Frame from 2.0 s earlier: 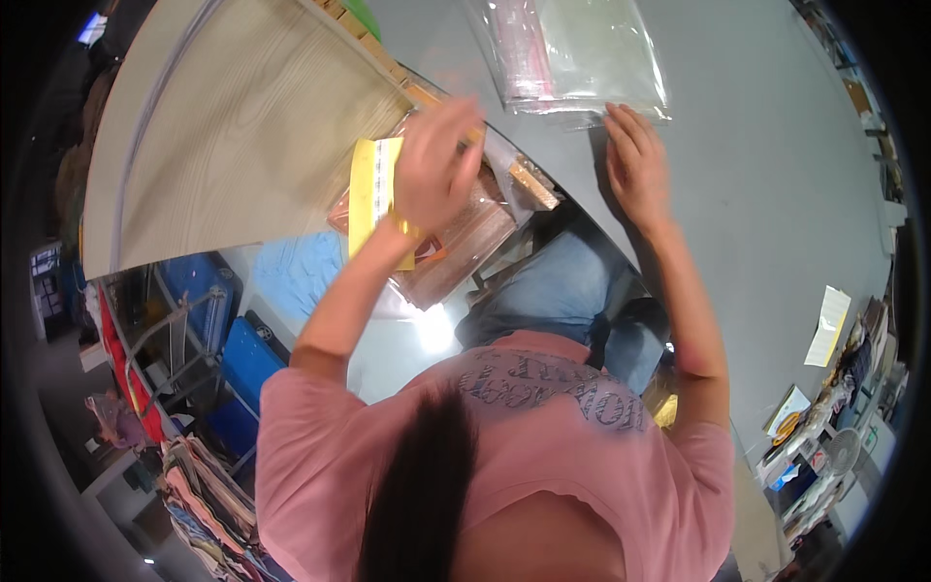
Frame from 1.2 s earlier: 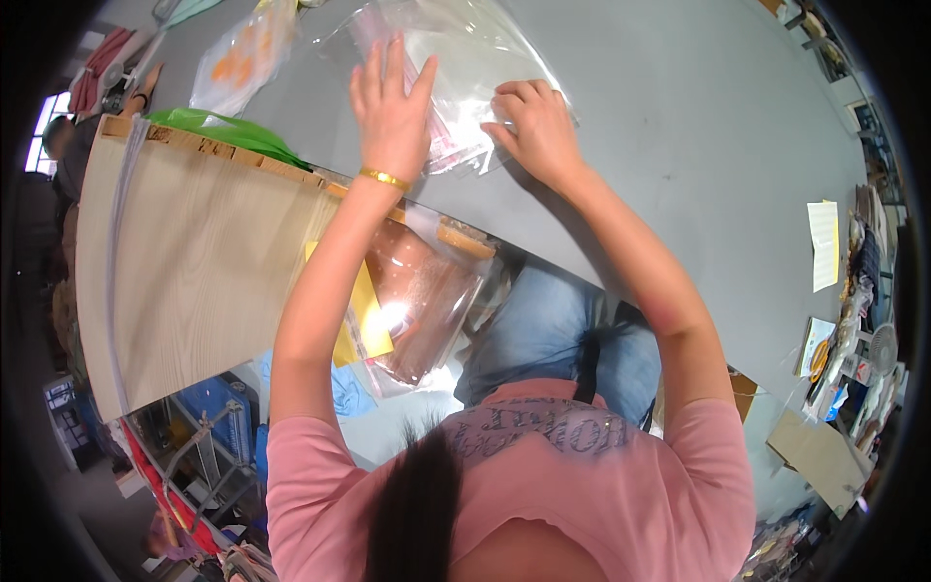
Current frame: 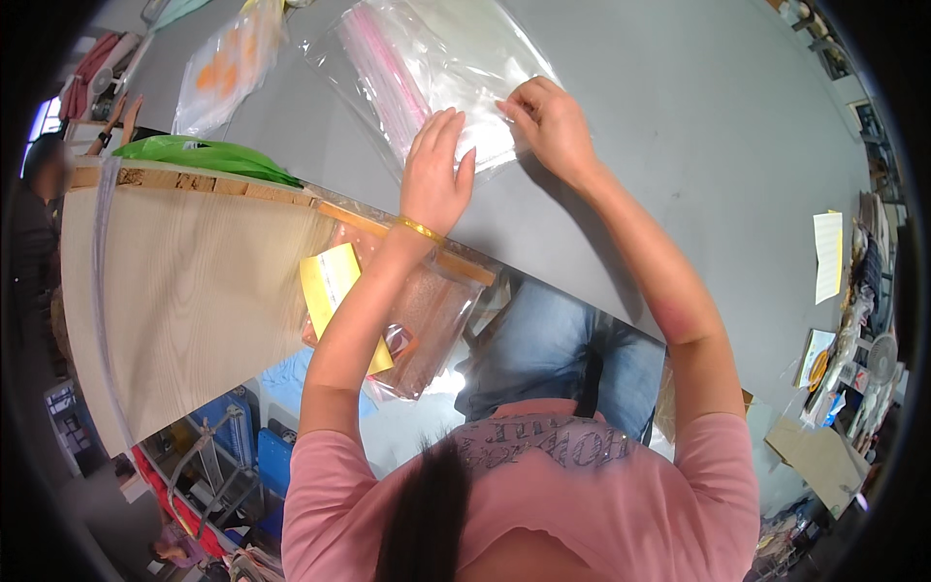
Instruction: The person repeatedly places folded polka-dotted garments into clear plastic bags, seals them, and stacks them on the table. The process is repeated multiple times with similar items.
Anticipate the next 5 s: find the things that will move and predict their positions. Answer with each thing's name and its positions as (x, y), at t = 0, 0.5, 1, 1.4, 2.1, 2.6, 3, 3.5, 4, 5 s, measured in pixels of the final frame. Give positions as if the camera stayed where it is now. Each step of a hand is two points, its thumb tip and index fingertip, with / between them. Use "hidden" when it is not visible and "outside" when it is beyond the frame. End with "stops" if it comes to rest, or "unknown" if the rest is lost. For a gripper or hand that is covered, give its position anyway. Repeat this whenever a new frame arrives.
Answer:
clear plastic bag: (444, 80) (453, 82) (452, 83) (466, 76) (494, 98) (478, 90) (483, 79) (478, 85) (482, 85) (470, 59)
left hand: (468, 151)/(464, 118) (467, 150)/(468, 124) (486, 108)/(483, 115) (492, 96)/(486, 104) (479, 68)/(495, 68) (452, 76)/(475, 68) (477, 76)/(478, 71) (459, 71)/(448, 57) (468, 71)/(462, 59) (471, 75)/(482, 57)
right hand: (503, 107)/(516, 110) (519, 87)/(532, 69) (534, 75)/(527, 62) (553, 97)/(581, 47) (508, 160)/(516, 140) (495, 126)/(508, 122) (507, 110)/(517, 100) (516, 103)/(516, 101) (494, 128)/(505, 121) (559, 109)/(567, 90)

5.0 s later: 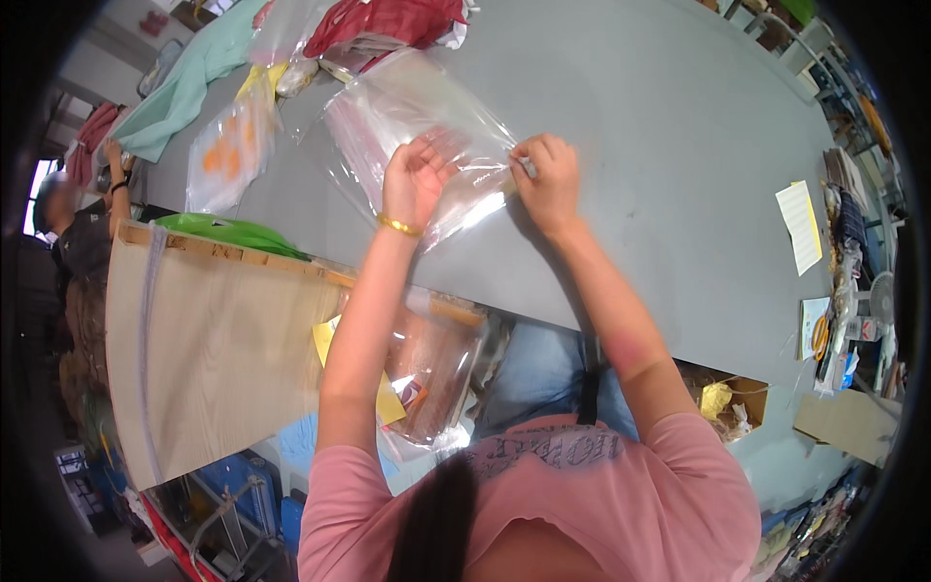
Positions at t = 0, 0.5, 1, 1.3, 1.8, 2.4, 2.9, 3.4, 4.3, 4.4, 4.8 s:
clear plastic bag: (433, 138) (439, 148) (538, 249) (659, 222) (678, 244) (686, 188) (681, 193) (685, 111) (665, 95) stops
left hand: (437, 151)/(445, 133) (492, 187)/(496, 170) (490, 187)/(504, 158) (496, 185)/(493, 145) (624, 189)/(655, 179) (615, 212)/(635, 193) (628, 211)/(640, 200) (621, 141)/(639, 131) (472, 446)/(464, 454) (489, 436)/(464, 442) (516, 435)/(467, 436)
right hand: (514, 166)/(517, 149) (523, 181)/(515, 168) (634, 275)/(627, 253) (772, 189)/(763, 181) (746, 215)/(746, 213) (732, 155)/(729, 158) (729, 157)/(729, 166) (714, 78)/(714, 78) (649, 389)/(635, 403) (668, 365)/(657, 379) (696, 317)/(691, 329)

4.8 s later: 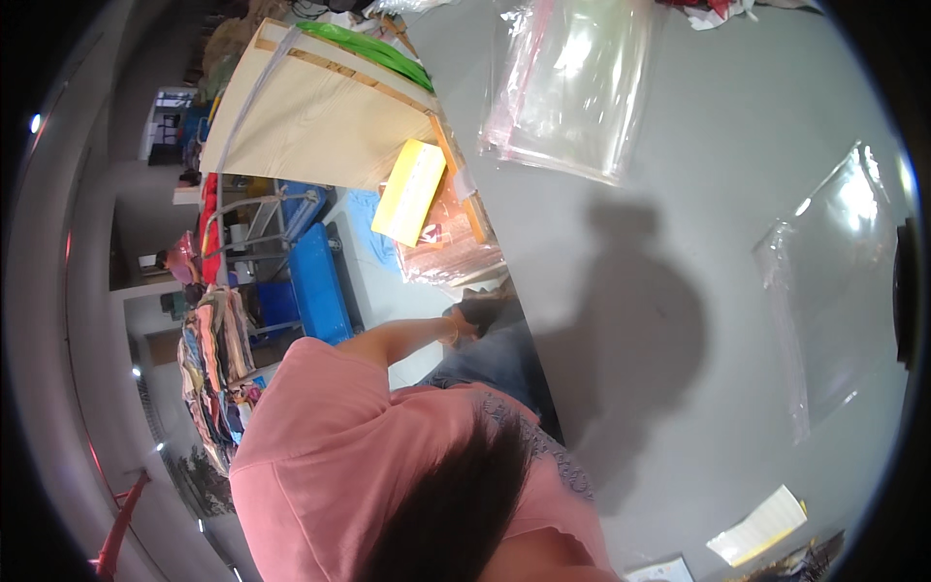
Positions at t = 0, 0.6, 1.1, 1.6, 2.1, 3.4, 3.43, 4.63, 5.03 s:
yellow sticker sheet: (409, 192) (410, 192) (372, 203) (500, 84) (455, 112) stops
bundle of wrapped polka-dot garments: (444, 233) (444, 233) (444, 233) (444, 233) (447, 207) (448, 203) stops
left hand: (475, 337)/(453, 302) (451, 254)/(442, 244) (370, 198)/(372, 177) (480, 63)/(472, 68) (442, 216)/(428, 191) (448, 243)/(452, 237) stops
right hand: (662, 441)/(652, 442) (627, 458)/(628, 458) (597, 469)/(607, 467) (545, 452)/(554, 446) (489, 218)/(494, 193) (468, 250)/(479, 248) (467, 249)/(478, 247) (471, 252)/(477, 245) (474, 251)/(481, 248)

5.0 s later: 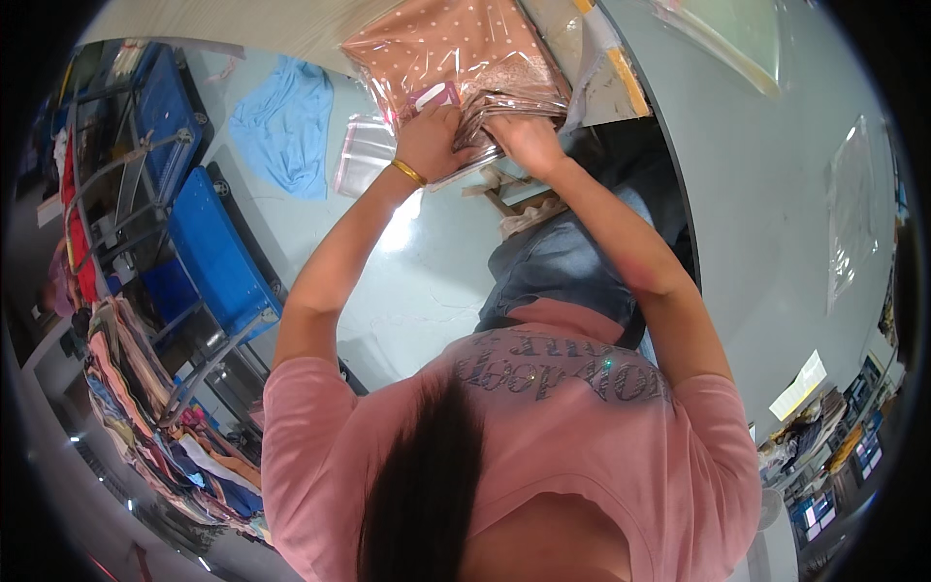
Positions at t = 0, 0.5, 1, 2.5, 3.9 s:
bundle of wrapped polka-dot garments: (454, 65) (454, 64) (453, 63) (447, 93) (447, 148)
left hand: (463, 127)/(459, 116) (466, 132)/(461, 116) (463, 136)/(460, 115) (406, 186)/(423, 154) (306, 224)/(292, 186)
right hand: (489, 136)/(496, 131) (487, 139)/(489, 130) (491, 143)/(494, 133) (561, 127)/(531, 125) (541, 241)/(551, 181)

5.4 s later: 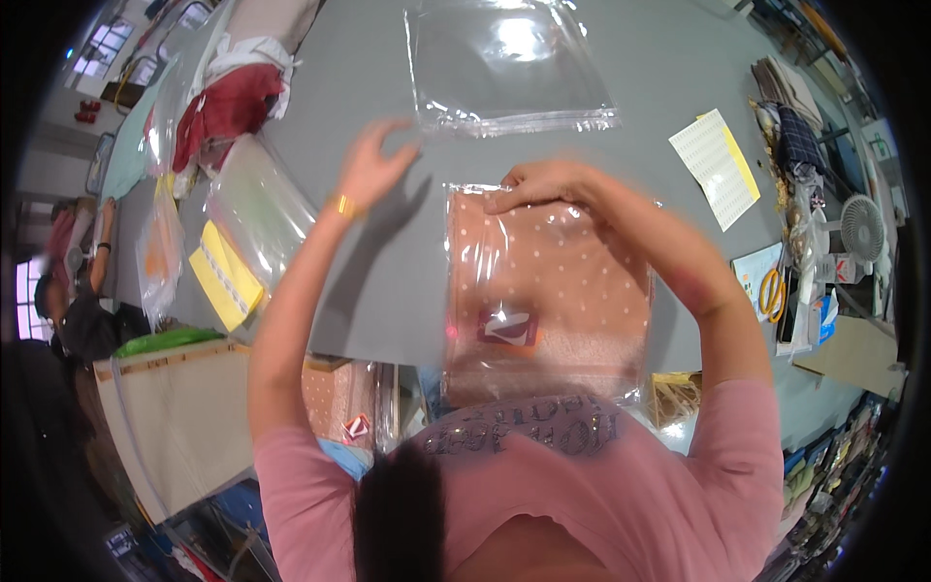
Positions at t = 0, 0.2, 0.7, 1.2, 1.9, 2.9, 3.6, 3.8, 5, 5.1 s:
clear plastic bag: (505, 65) (512, 63) (516, 87) (500, 102) (493, 129) (528, 132) (531, 129) (526, 130) (525, 227) (529, 231)
bundle of wrapped polka-dot garments: (545, 298) (548, 295) (547, 295) (538, 295) (532, 296) (527, 294) (531, 291) (530, 292) (526, 247) (531, 245)
left hand: (423, 155)/(408, 134) (457, 109)/(460, 95) (468, 109)/(478, 87) (481, 173)/(476, 140) (468, 195)/(440, 179) (453, 205)/(442, 187) (610, 194)/(617, 182) (531, 194)/(527, 167) (471, 306)/(460, 275) (474, 307)/(464, 273)
right hand: (489, 213)/(510, 215) (493, 215)/(509, 210) (500, 215)/(511, 208) (491, 194)/(503, 188) (484, 215)/(503, 186) (635, 204)/(614, 202) (622, 211)/(618, 203) (617, 212)/(622, 210) (647, 277)/(643, 273) (653, 303)/(640, 305)

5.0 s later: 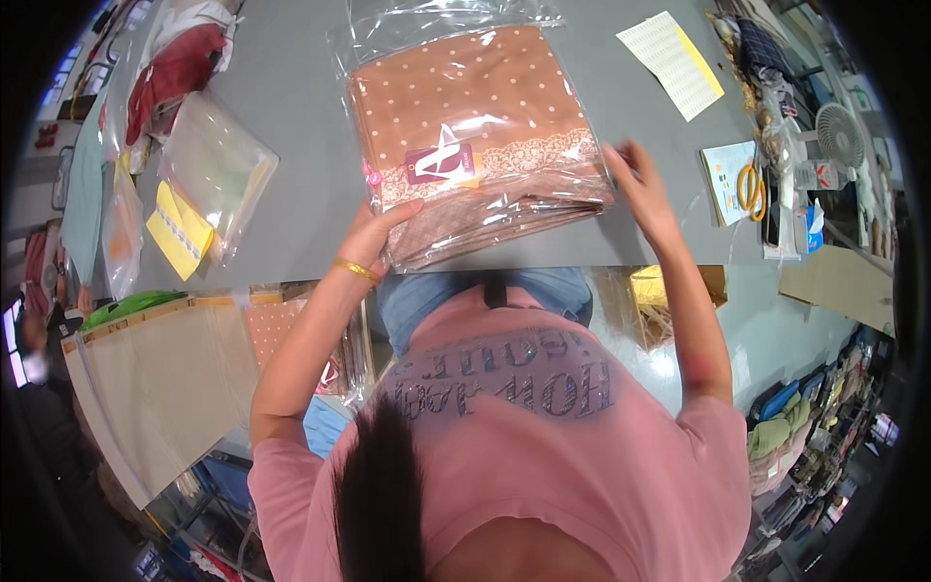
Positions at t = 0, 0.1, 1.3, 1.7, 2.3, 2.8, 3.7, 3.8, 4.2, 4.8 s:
clear plastic bag: (465, 116) (469, 117) (444, 88) (436, 107) (445, 108) (449, 113) (454, 115) (453, 113) (447, 111) (444, 112)
bundle of wrapped polka-dot garments: (473, 143) (478, 143) (435, 65) (428, 87) (442, 92) stops
thin clear adhesive backing strip: hidden hidden hidden (462, 192) (483, 180) (605, 119) (605, 119) (600, 124) (736, 268) hidden
left hand: (415, 202)/(406, 179) (418, 200)/(409, 174) (518, 229)/(486, 171) (383, 201)/(378, 205) (375, 207)/(389, 218) (356, 231)/(350, 200) (371, 230)/(380, 214) (368, 229)/(377, 212) (355, 231)/(361, 214) (352, 235)/(359, 215)
right hand: (607, 155)/(603, 158) (617, 181)/(605, 190) (464, 99)/(465, 96) (512, 112)/(517, 78) (392, 232)/(396, 222) (729, 274)/(724, 242) (658, 217)/(657, 188) (614, 167)/(612, 151) (742, 304)/(748, 289) (674, 168)/(688, 129)

